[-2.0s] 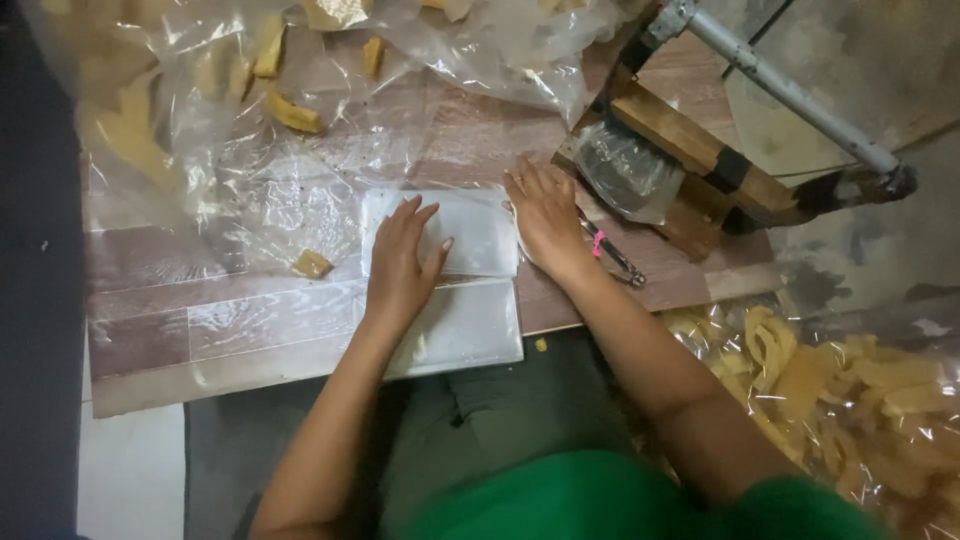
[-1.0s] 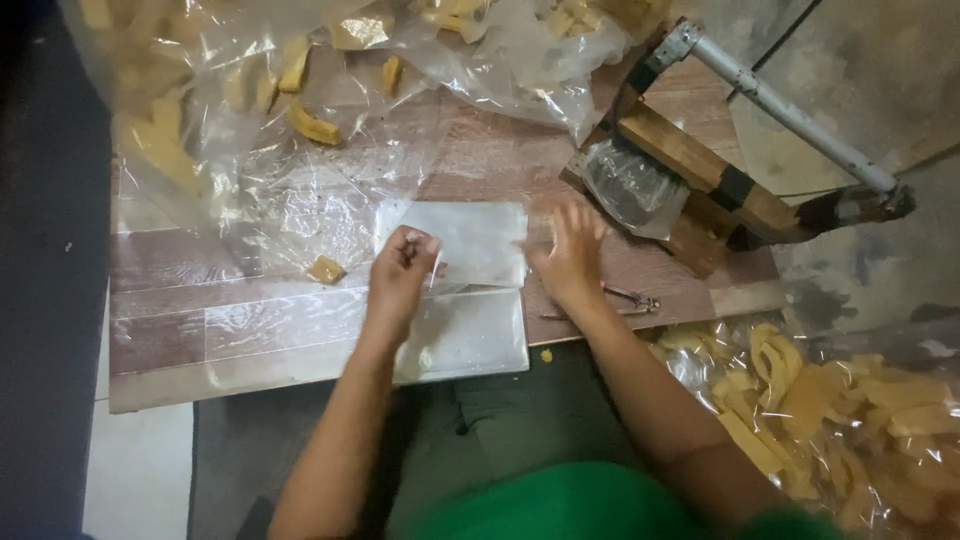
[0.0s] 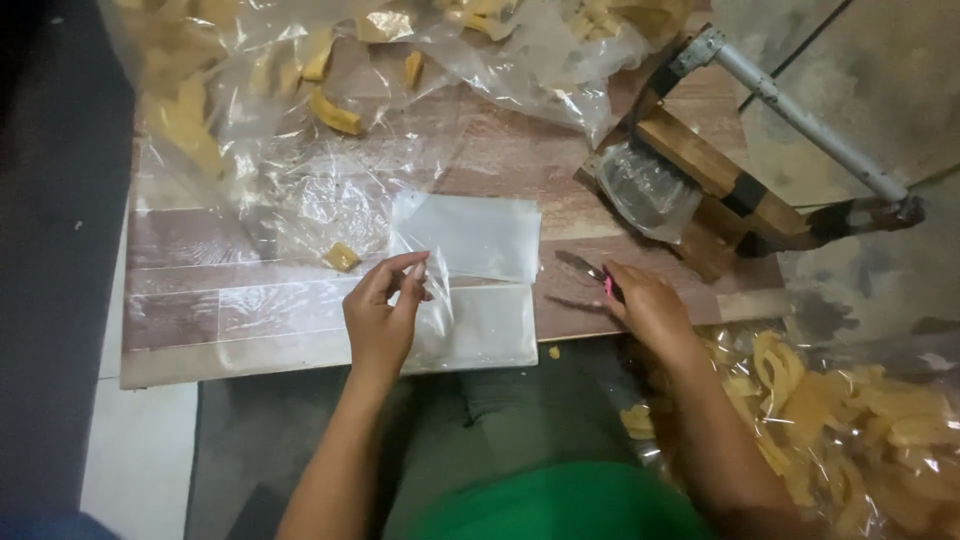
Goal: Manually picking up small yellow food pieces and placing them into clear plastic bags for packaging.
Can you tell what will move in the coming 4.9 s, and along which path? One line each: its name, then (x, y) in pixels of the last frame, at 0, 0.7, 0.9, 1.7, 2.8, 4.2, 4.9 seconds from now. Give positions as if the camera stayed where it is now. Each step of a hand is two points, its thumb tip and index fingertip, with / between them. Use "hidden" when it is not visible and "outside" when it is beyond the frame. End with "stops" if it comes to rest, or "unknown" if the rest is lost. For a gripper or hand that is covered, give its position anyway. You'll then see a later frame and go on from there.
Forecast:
metal tongs with pink band: (595, 279) (512, 202) (397, 149) (445, 264) (435, 91) (369, 30) (372, 97)
small clear plastic bag: (430, 297) (404, 302) (401, 302) (400, 282) (413, 265) (407, 259) (410, 257)
curved yellow food strip: (334, 114) (334, 114) (334, 114) (421, 268) (401, 262) (390, 241) (399, 251)
tapered yellow food slice: hidden hidden hidden hidden hidden (293, 36) (367, 81)
flat rectangular yellow food slice: hidden hidden hidden hidden hidden (337, 93) (384, 127)
left hand: (419, 270)/(425, 254) (385, 281)/(389, 264) (380, 284)/(386, 266) (376, 260)/(391, 242) (415, 278)/(426, 257) (413, 280)/(422, 260) (415, 275)/(429, 256)
right hand: (609, 306)/(606, 265) (545, 236)/(546, 186) (436, 181)/(436, 140) (535, 282)/(515, 269) (455, 122)/(464, 84) (431, 92)/(430, 69) (424, 167)/(438, 130)

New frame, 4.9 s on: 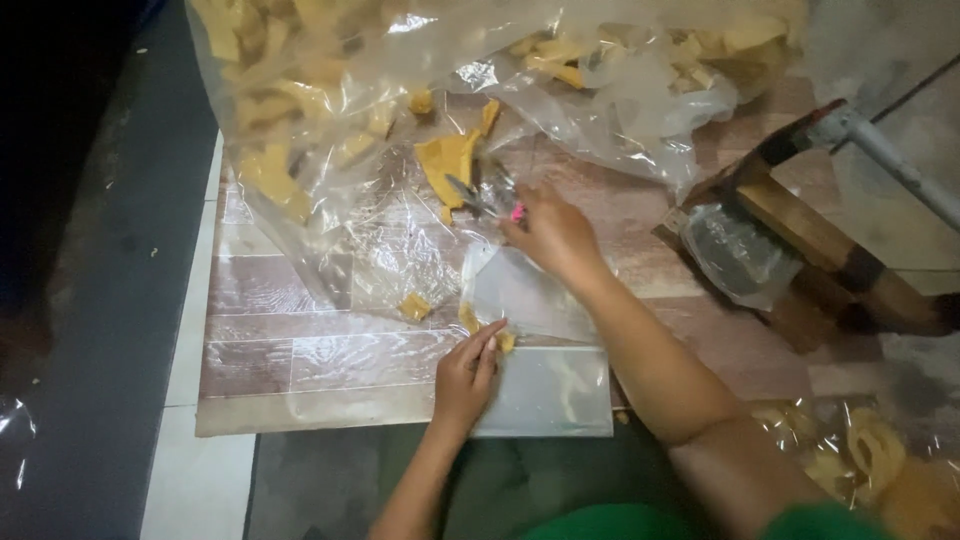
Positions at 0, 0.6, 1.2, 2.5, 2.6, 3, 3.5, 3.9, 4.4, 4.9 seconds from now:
metal tongs with pink band: (495, 201) (535, 200) (518, 192) (589, 293) (605, 325) (595, 343) (513, 181) (504, 191) (508, 198) (626, 314)
small clear plastic bag: (486, 324) (489, 326) (493, 327) (502, 319) (508, 316) (505, 326) (466, 334) (466, 328) (467, 327) (486, 304)
curved yellow food strip: (485, 328) (490, 335) (495, 334) (508, 330) (510, 326) (484, 316) (458, 319) (450, 311) (453, 312) (455, 290)
long yellow food strip: (466, 150) (480, 176) (486, 173) (542, 264) (552, 308) (540, 339) (480, 348) (483, 345) (483, 343) (510, 325)
tapered yellow food slice: (442, 158) (442, 158) (442, 158) (442, 158) (442, 158) (442, 158) (442, 158) (480, 210) (508, 230) (619, 358)
left hand: (491, 344)/(506, 324) (493, 344)/(507, 325) (498, 346)/(511, 326) (483, 323)/(496, 305) (487, 319)/(498, 300) (490, 319)/(500, 300) (441, 328)/(451, 304) (446, 324)/(458, 301) (446, 322)/(459, 301) (487, 305)/(491, 274)
right hand: (504, 231)/(519, 193) (549, 223)/(554, 201) (538, 208)/(542, 194) (637, 277)/(629, 268) (654, 298)/(645, 286) (646, 336)/(634, 318) (529, 191)/(533, 183) (523, 193)/(516, 188) (528, 204)/(523, 191) (664, 327)/(643, 300)

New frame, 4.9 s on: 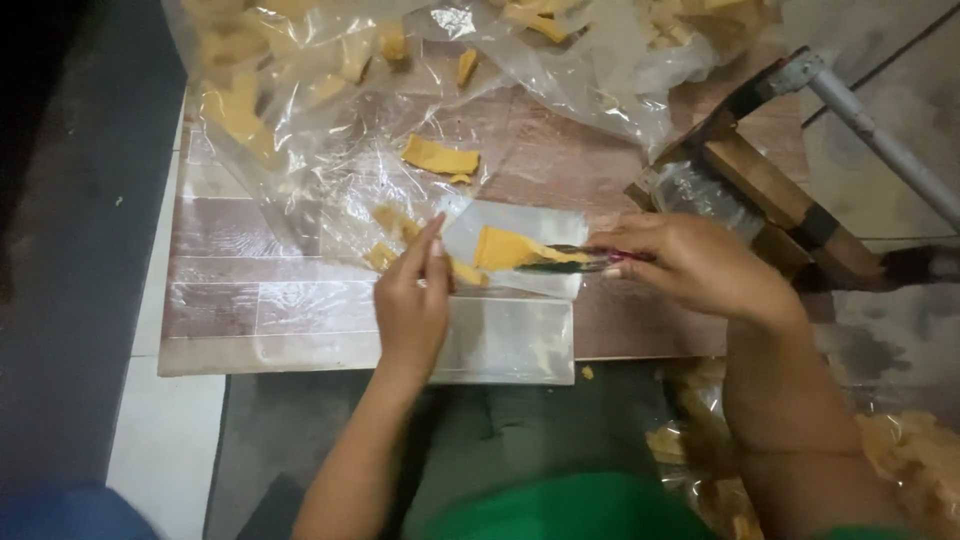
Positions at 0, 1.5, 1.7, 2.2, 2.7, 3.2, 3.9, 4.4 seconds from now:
metal tongs with pink band: (578, 260) (646, 204) (632, 209) (628, 216) (671, 310) stops
small clear plastic bag: (438, 247) (516, 213) (501, 222) (480, 237) (553, 265) (601, 281) (607, 314) (627, 326)
curved yellow food strip: (398, 225) (512, 213) (498, 226) (479, 240) (553, 270) (597, 285) (570, 326) (594, 345)
long yellow food strip: (462, 270) (519, 210) (498, 226) (479, 240) (553, 270) (597, 285) (575, 324) (601, 347)
tapered yellow food slice: (513, 249) (715, 306) (663, 341) (587, 339) hidden (728, 347) (694, 362) (731, 375)
left hand: (439, 249)/(444, 218) (470, 199)/(486, 180) (475, 202)/(494, 182) (441, 199)/(460, 179) (529, 237)/(543, 198) (583, 326)/(571, 244) (587, 326)/(589, 277) (621, 340)/(615, 276)
right hand: (613, 272)/(595, 248) (685, 202)/(647, 137) (659, 208)/(639, 153) (645, 261)/(651, 225) (561, 318)/(593, 261) (629, 250)/(633, 250) (679, 319)/(663, 224) (701, 275)/(695, 238)

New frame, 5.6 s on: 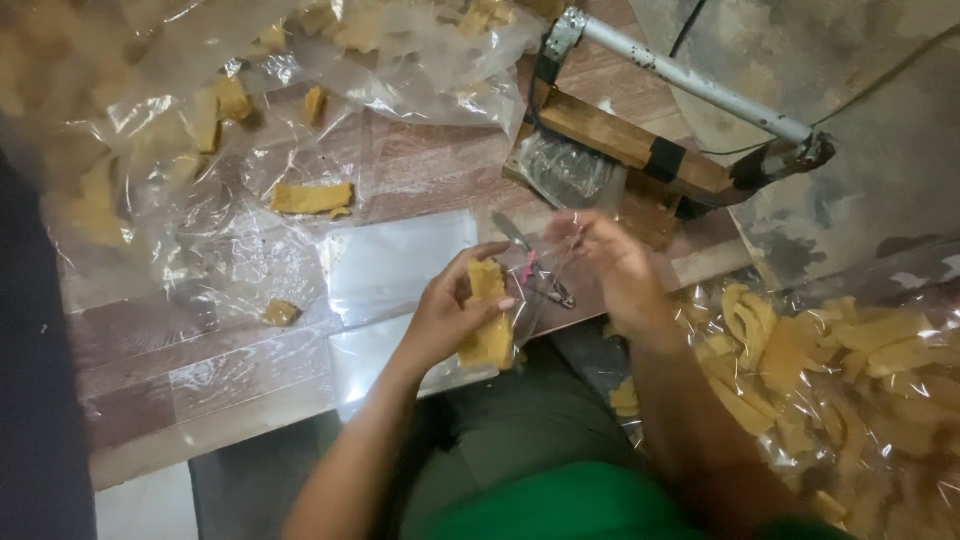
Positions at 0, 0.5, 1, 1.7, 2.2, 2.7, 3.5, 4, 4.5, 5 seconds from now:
small clear plastic bag: (513, 297) (525, 289) (533, 294) (546, 272) (551, 261) (607, 187) (617, 169) (547, 248) (489, 290) (506, 341)
curved yellow food strip: (485, 315) (497, 305) (504, 316) (548, 284) (540, 275) (585, 205) (593, 185) (543, 255) (492, 310) (502, 358)
long yellow food strip: (489, 315) (497, 305) (510, 313) (548, 284) (543, 275) (590, 204) (606, 181) (543, 255) (492, 310) (502, 358)
tapered yellow food slice: (487, 309) (497, 302) (508, 308) (548, 284) (543, 275) (589, 204) (599, 183) (543, 255) (492, 310) (502, 358)
left hand: (515, 309)/(504, 243) (516, 309)/(508, 254) (534, 313)/(523, 253) (518, 266)/(524, 251) (527, 227)/(546, 212) (591, 131)/(593, 134) (616, 75)/(615, 94) (532, 206)/(531, 198) (496, 342)/(446, 232) (550, 384)/(505, 315)
right hand: (585, 228)/(562, 223) (607, 222)/(596, 222) (600, 226)/(588, 233) (568, 244)/(569, 237) (626, 217)/(614, 197) (685, 167)/(677, 161) (712, 126)/(703, 129) (583, 183)/(579, 197) (510, 323)/(525, 273) (525, 371)/(532, 310)

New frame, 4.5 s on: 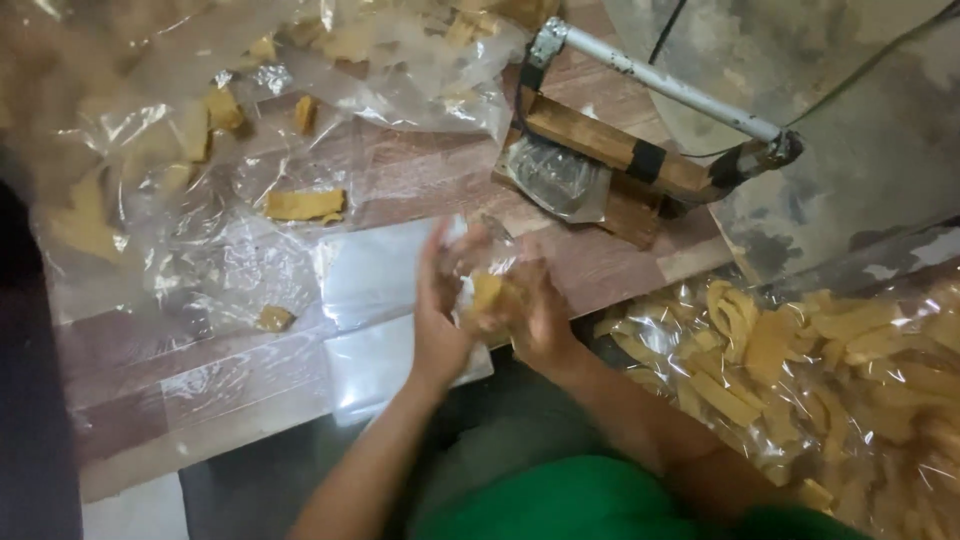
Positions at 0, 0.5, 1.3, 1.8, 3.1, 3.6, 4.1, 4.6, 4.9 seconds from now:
small clear plastic bag: (485, 280) (502, 329) outside hidden hidden hidden hidden hidden hidden
small clear plastic bag: hidden hidden hidden hidden hidden (391, 249) (396, 239) (422, 264) (411, 292)
curved yellow food strip: (487, 300) (497, 346) hidden hidden hidden hidden hidden hidden hidden
long yellow food strip: (487, 300) (497, 346) hidden hidden hidden hidden hidden hidden hidden
tapered yellow food slice: (487, 300) (497, 346) hidden hidden hidden hidden hidden hidden hidden
left hand: (492, 328)/(441, 222) (545, 371)/(500, 305) (396, 526)/(414, 506) (383, 525)/(405, 525) outside (310, 522)/(350, 516) (376, 409)/(381, 378) (363, 285)/(369, 291) (332, 301)/(352, 317)
right hand: (504, 314)/(519, 265) (521, 359)/(527, 299) outside (841, 273)/(951, 270) (595, 268)/(618, 218) (469, 214)/(462, 191) (442, 189)/(449, 193) (484, 223)/(483, 227) (466, 266)/(463, 247)

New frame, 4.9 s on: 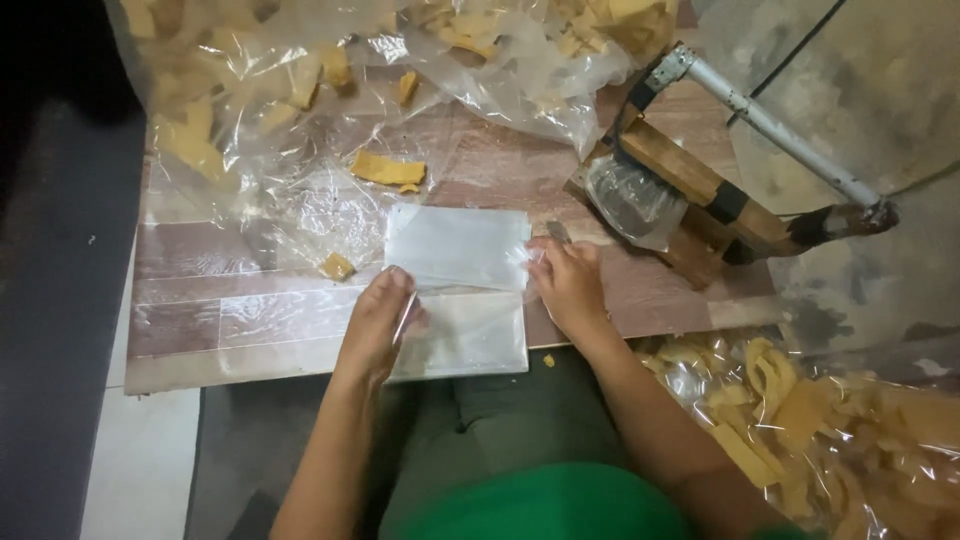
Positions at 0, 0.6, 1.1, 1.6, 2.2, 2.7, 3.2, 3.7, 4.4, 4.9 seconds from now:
metal tongs with pink band: (557, 234) (557, 234) (563, 265) (503, 198) (426, 169) (484, 273) (476, 265) (412, 135) (385, 123) (483, 247)
small clear plastic bag: (468, 285) (475, 284) (396, 322) (364, 323) (359, 308) (372, 271) (413, 264) (361, 245) (362, 253) (393, 249)
flat rectangular yellow food slice: (389, 170) (389, 170) (389, 170) (389, 170) (369, 158) (418, 242) (410, 256) (357, 241) (357, 250) (391, 244)
curled yellow food slice: (336, 66) (336, 66) (336, 66) (336, 66) (336, 66) (336, 66) (336, 66) (336, 66) (331, 94) (426, 203)
left hand: (398, 275)/(413, 295) (488, 344)/(509, 319) (376, 308)/(377, 297) (337, 313)/(339, 297) (334, 292)/(337, 271) (338, 240)/(338, 218) (401, 256)/(406, 235) (325, 234)/(327, 207) (327, 245)/(336, 228) (361, 236)/(371, 218)
right hand: (525, 272)/(526, 254) (503, 316)/(514, 280) (566, 295)/(584, 260) (515, 229)/(517, 189) (446, 173)/(450, 166) (508, 292)/(498, 264) (508, 284)/(498, 257) (443, 170)/(439, 130) (413, 140)/(413, 127) (498, 272)/(490, 257)

